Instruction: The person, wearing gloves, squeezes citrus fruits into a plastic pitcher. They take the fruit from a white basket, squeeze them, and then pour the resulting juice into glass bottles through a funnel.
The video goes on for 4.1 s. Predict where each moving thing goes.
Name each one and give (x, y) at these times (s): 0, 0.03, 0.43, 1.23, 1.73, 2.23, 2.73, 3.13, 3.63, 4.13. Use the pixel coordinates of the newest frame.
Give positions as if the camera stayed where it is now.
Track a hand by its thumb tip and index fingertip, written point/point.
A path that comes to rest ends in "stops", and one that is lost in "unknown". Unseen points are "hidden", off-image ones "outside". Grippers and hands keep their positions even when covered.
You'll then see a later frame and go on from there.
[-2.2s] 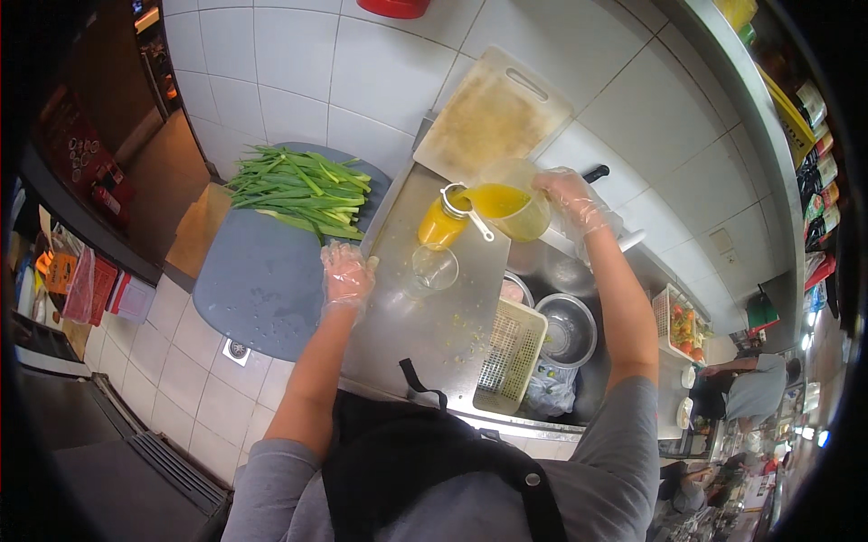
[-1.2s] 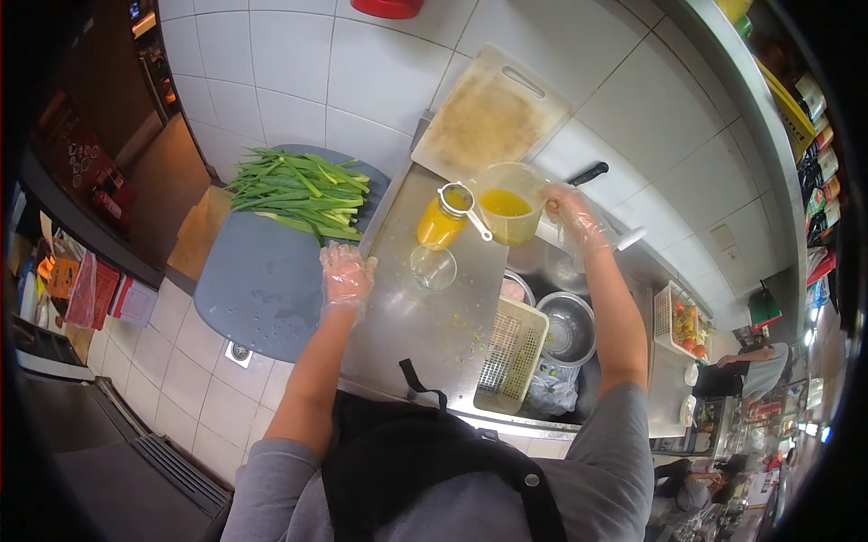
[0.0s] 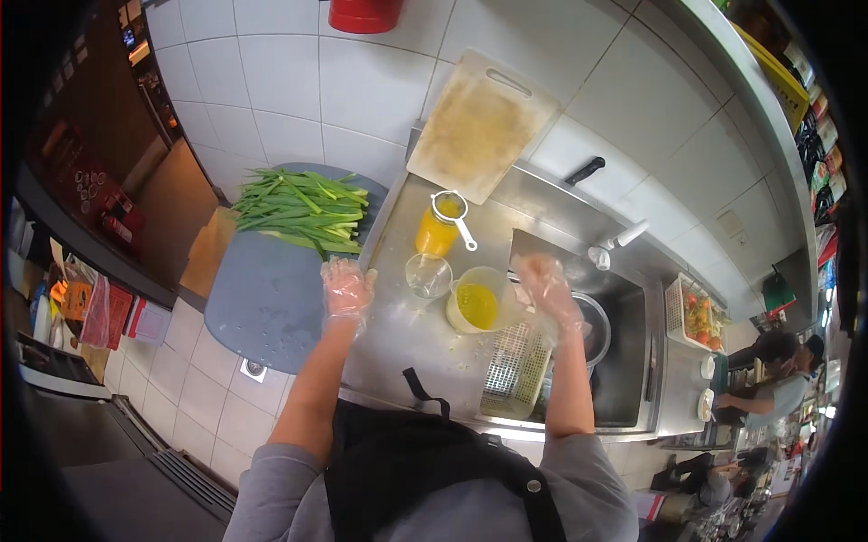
left hand: (373, 269)/(350, 259) (373, 269)/(350, 259) (376, 269)/(353, 258) (375, 269)/(351, 258) (375, 268)/(352, 257) (375, 267)/(352, 258) (374, 268)/(351, 257) (374, 268)/(351, 257) (361, 255)/(352, 247) (450, 226)/(436, 238)
right hand: (518, 272)/(521, 262) (516, 258)/(525, 247) (457, 219)/(466, 200) (475, 209)/(475, 190) (474, 223)/(471, 201) (475, 218)/(473, 199) (478, 219)/(476, 194) (477, 220)/(476, 196) (463, 214)/(467, 204) (451, 217)/(461, 213)

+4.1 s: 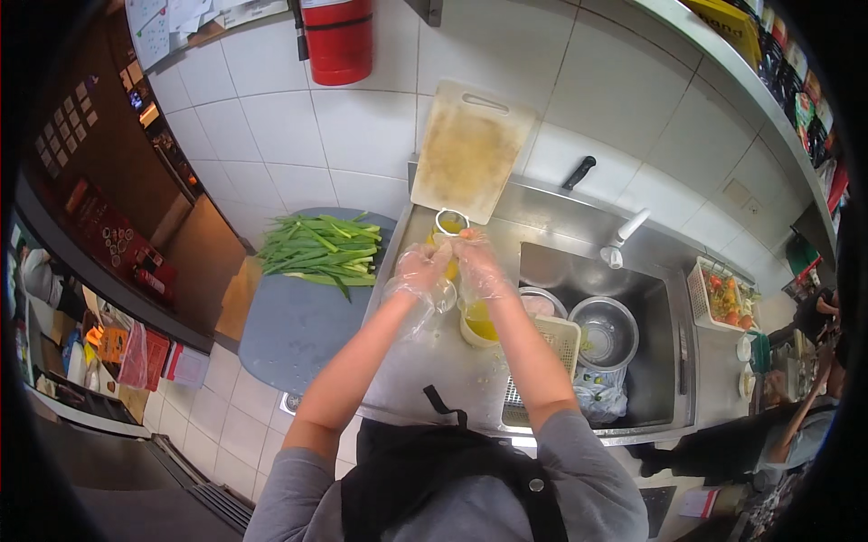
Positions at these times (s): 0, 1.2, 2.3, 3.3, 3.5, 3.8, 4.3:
left hand: (448, 247)/(438, 260) (425, 252)/(425, 254) (429, 250)/(430, 253) (427, 247)/(427, 248) stops
right hand: (449, 239)/(458, 233) (460, 220)/(458, 205) (469, 219)/(465, 214) (463, 216)/(461, 214) (466, 216)/(464, 211) (467, 214)/(466, 211) (463, 216)/(459, 215)

